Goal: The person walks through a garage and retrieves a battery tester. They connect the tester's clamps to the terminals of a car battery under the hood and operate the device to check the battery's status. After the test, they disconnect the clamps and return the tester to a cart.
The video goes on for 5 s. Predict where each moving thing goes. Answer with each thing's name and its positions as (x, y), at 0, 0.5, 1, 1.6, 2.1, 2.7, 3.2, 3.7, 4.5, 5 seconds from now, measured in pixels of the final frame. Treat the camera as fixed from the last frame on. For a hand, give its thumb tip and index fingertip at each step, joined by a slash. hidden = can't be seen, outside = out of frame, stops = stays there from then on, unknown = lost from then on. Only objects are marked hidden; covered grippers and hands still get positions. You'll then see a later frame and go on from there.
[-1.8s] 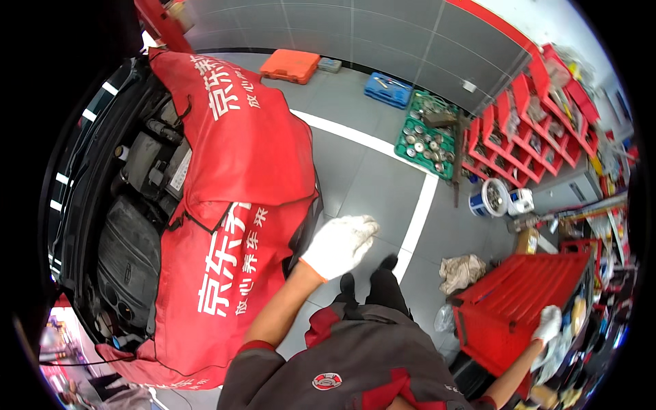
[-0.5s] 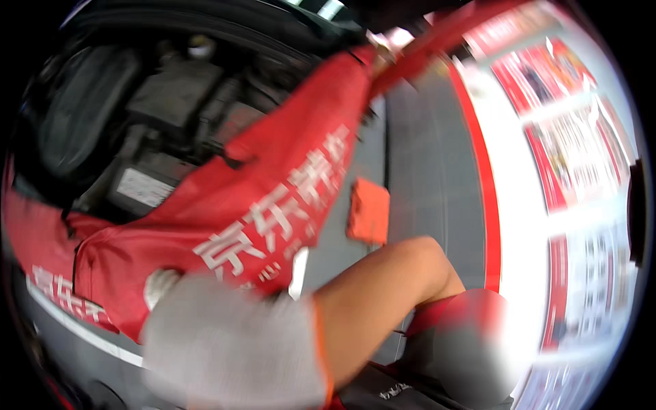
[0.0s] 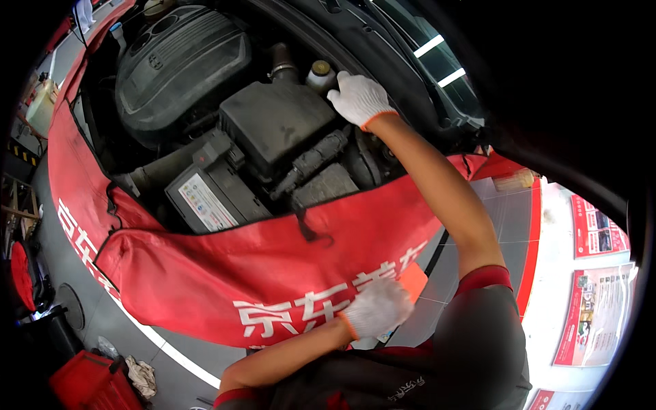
left hand: (395, 312)/(394, 308) (403, 307)/(403, 304) (414, 309)/(415, 306) (405, 285)/(410, 280) (402, 291)/(407, 288) (401, 295)/(411, 290) (398, 295)/(402, 294) (402, 290)/(405, 292) (397, 267)/(399, 261) (359, 238)/(361, 226)
right hand: (334, 92)/(346, 88) (311, 67)/(328, 71) (310, 73)/(325, 72) (314, 78)/(314, 72) (308, 81)/(315, 75) (315, 78)/(310, 73) (314, 79)/(311, 76) (310, 78)/(312, 70) (384, 84)/(389, 70) (374, 81)/(381, 68)

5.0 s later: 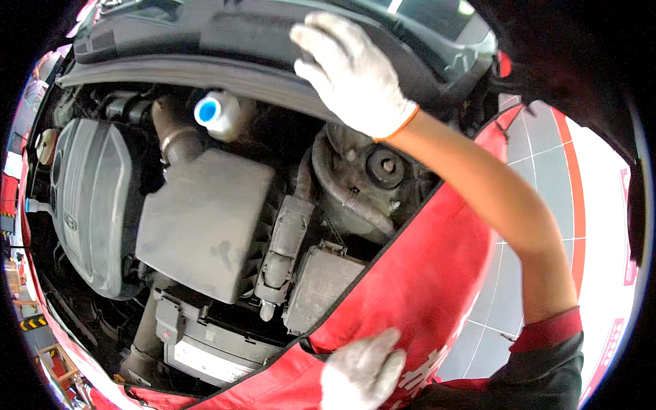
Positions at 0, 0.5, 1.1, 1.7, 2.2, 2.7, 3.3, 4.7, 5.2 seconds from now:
left hand: (400, 352)/(397, 335) (330, 350)/(328, 337) (350, 334)/(342, 325) (349, 328)/(340, 323) (348, 330)/(339, 327) (347, 329)/(339, 324) (349, 328)/(340, 320) stops
right hand: (302, 66)/(299, 36) (308, 56)/(304, 31) (247, 121)/(219, 102) (223, 114)/(204, 104) (205, 132)/(228, 107) (211, 131)/(241, 108) (239, 130)/(239, 102) (212, 112)/(232, 91) (216, 103)/(226, 90)

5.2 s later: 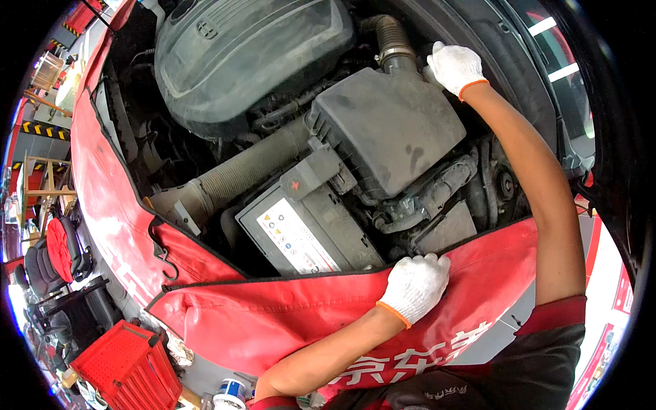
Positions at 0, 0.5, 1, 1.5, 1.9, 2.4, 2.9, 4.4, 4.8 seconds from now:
black battery terminal cover with red plus: (310, 174) (310, 174) (310, 174) (310, 174) (310, 174) (310, 174) (307, 153) (300, 152) (300, 152)
left hand: (443, 274)/(435, 269) (445, 271)/(437, 268) (444, 272)/(436, 268) (444, 264)/(434, 260) (443, 261)/(434, 256) (306, 182)/(285, 146) (301, 158)/(277, 124) (358, 280)/(355, 262) (360, 345)/(359, 327)
right hand: (433, 56)/(442, 55) (434, 67)/(446, 59) (432, 56)/(443, 55) (447, 111)/(459, 100) (460, 307)/(467, 293) (473, 297)/(472, 296) (473, 297)/(472, 300) (475, 295)/(472, 298) (483, 287)/(476, 285)

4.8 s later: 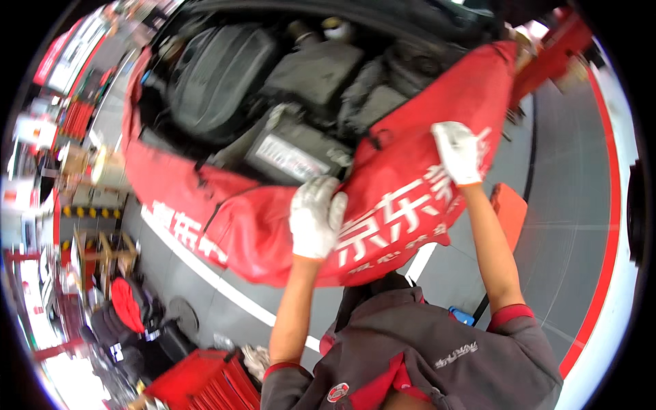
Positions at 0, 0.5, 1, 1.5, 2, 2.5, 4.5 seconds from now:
left hand: (341, 200)/(334, 185) (245, 329)/(241, 324) (149, 260)/(144, 251) (112, 220)/(118, 213) (106, 139)/(113, 133) (117, 131)/(121, 129) (93, 158)/(94, 160)
right hand: (439, 133)/(440, 139) (253, 247)/(245, 237) (146, 272)/(148, 261) (100, 212)/(101, 207) (101, 155)/(106, 142) (104, 120)/(109, 117) (103, 116)/(104, 117)

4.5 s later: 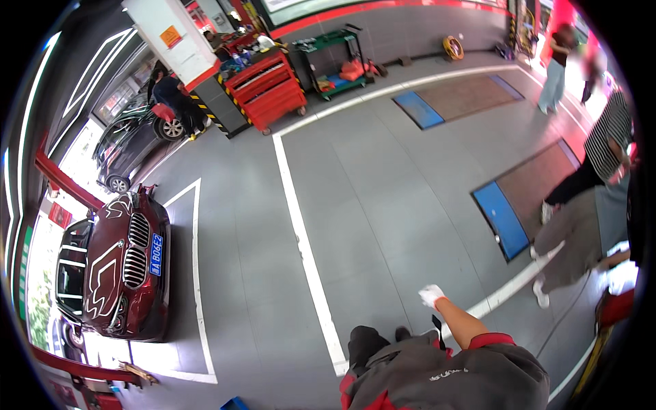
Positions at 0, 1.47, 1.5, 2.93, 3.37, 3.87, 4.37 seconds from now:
left hand: (343, 395)/(342, 396) (243, 181)/(244, 183) (240, 176)/(241, 178) (184, 139)/(185, 140) (180, 173)/(181, 175) (156, 155)/(157, 156) (151, 175)/(152, 177)
right hand: (419, 293)/(419, 296) (291, 144)/(293, 145) (290, 148)/(292, 150) (223, 134)/(224, 135) (208, 130)/(211, 130) (190, 135)/(191, 135) (145, 147)/(146, 146)

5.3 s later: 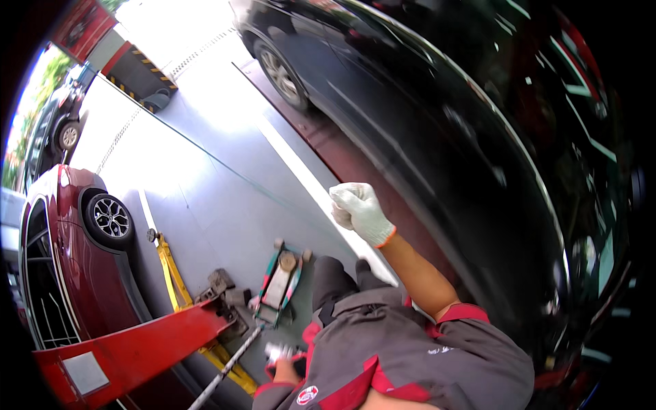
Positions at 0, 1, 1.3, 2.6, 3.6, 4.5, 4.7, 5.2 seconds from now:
left hand: (269, 332)/(278, 328) (185, 152)/(196, 155) (184, 133)/(189, 138) (229, 12)/(229, 14) outside outside outside outside
right hand: (330, 189)/(345, 210) (228, 79)/(233, 86) (248, 69)/(253, 73) (251, 13)/(248, 15) outside outside outside outside

